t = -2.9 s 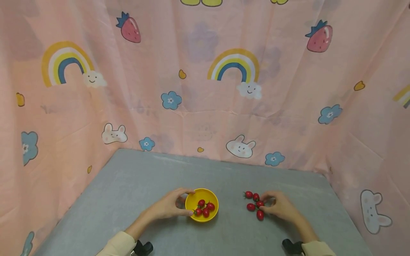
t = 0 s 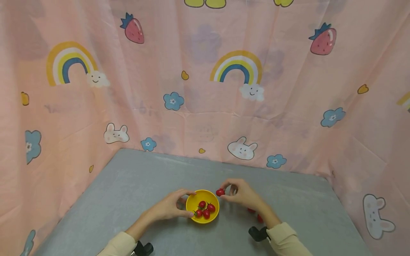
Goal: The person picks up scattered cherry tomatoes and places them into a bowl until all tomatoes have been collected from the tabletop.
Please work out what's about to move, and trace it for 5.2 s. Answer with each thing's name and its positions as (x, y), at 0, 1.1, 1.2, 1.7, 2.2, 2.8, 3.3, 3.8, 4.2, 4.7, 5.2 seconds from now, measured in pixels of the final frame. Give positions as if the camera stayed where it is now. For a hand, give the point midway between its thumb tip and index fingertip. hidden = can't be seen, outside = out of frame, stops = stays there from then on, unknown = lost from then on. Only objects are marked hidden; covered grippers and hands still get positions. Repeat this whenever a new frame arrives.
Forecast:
red cherry tomato: (220, 192) (205, 204) stops
red cherry tomato: (260, 218) (260, 218) (260, 218) (260, 218) (260, 218) (260, 218) (261, 216) (264, 213) (264, 208) (255, 202) (245, 195)
right hand: (226, 193) (228, 193) (232, 193) (253, 199) (267, 209) (265, 216) (264, 216) (267, 213) (267, 207) (259, 201) (249, 195)

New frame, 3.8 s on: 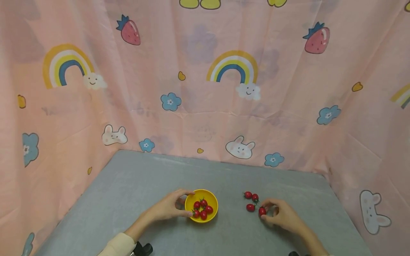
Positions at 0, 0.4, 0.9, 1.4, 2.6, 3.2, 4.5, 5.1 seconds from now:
red cherry tomato: (262, 211) (262, 206) (253, 201) (243, 194) (215, 192) (208, 202) stops
right hand: (265, 211) (265, 205) (257, 199) (247, 194) (219, 193) (221, 193) (257, 203) (254, 207)

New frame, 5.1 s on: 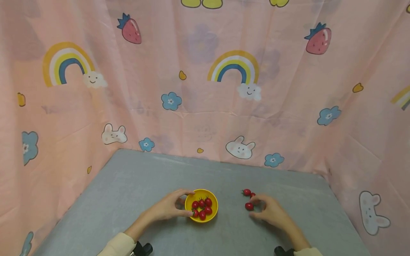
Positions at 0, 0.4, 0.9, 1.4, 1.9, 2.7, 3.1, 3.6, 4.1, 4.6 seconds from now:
red cherry tomato: (249, 206) (250, 207) (252, 201) (253, 197) (242, 193) (224, 189) (218, 194) (214, 200) (211, 206) (211, 206)
right hand: (254, 207) (254, 207) (256, 201) (256, 197) (247, 195) (230, 192) (222, 195) (220, 199) (230, 197) (250, 196)

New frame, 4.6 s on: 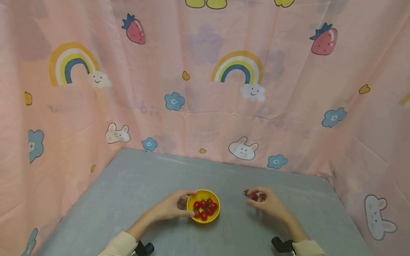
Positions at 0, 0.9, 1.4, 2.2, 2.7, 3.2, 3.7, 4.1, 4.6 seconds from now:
red cherry tomato: (255, 198) (255, 198) (256, 197) (258, 193) (253, 191) (244, 189) (232, 193) (222, 192) (212, 191)
right hand: (252, 197) (260, 197) (259, 197) (260, 194) (256, 192) (247, 190) (236, 194) (226, 193) (215, 193)

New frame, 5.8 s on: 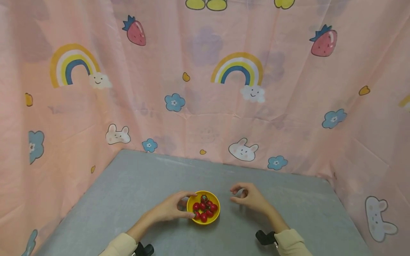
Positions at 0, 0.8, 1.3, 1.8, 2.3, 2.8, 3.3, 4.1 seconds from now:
red cherry tomato: (249, 194) (249, 194) (249, 194) (249, 193) (249, 194) (247, 196) (234, 191) (222, 193)
right hand: (236, 195) (257, 192) (253, 193) (253, 193) (252, 194) (250, 196) (238, 193) (226, 194)

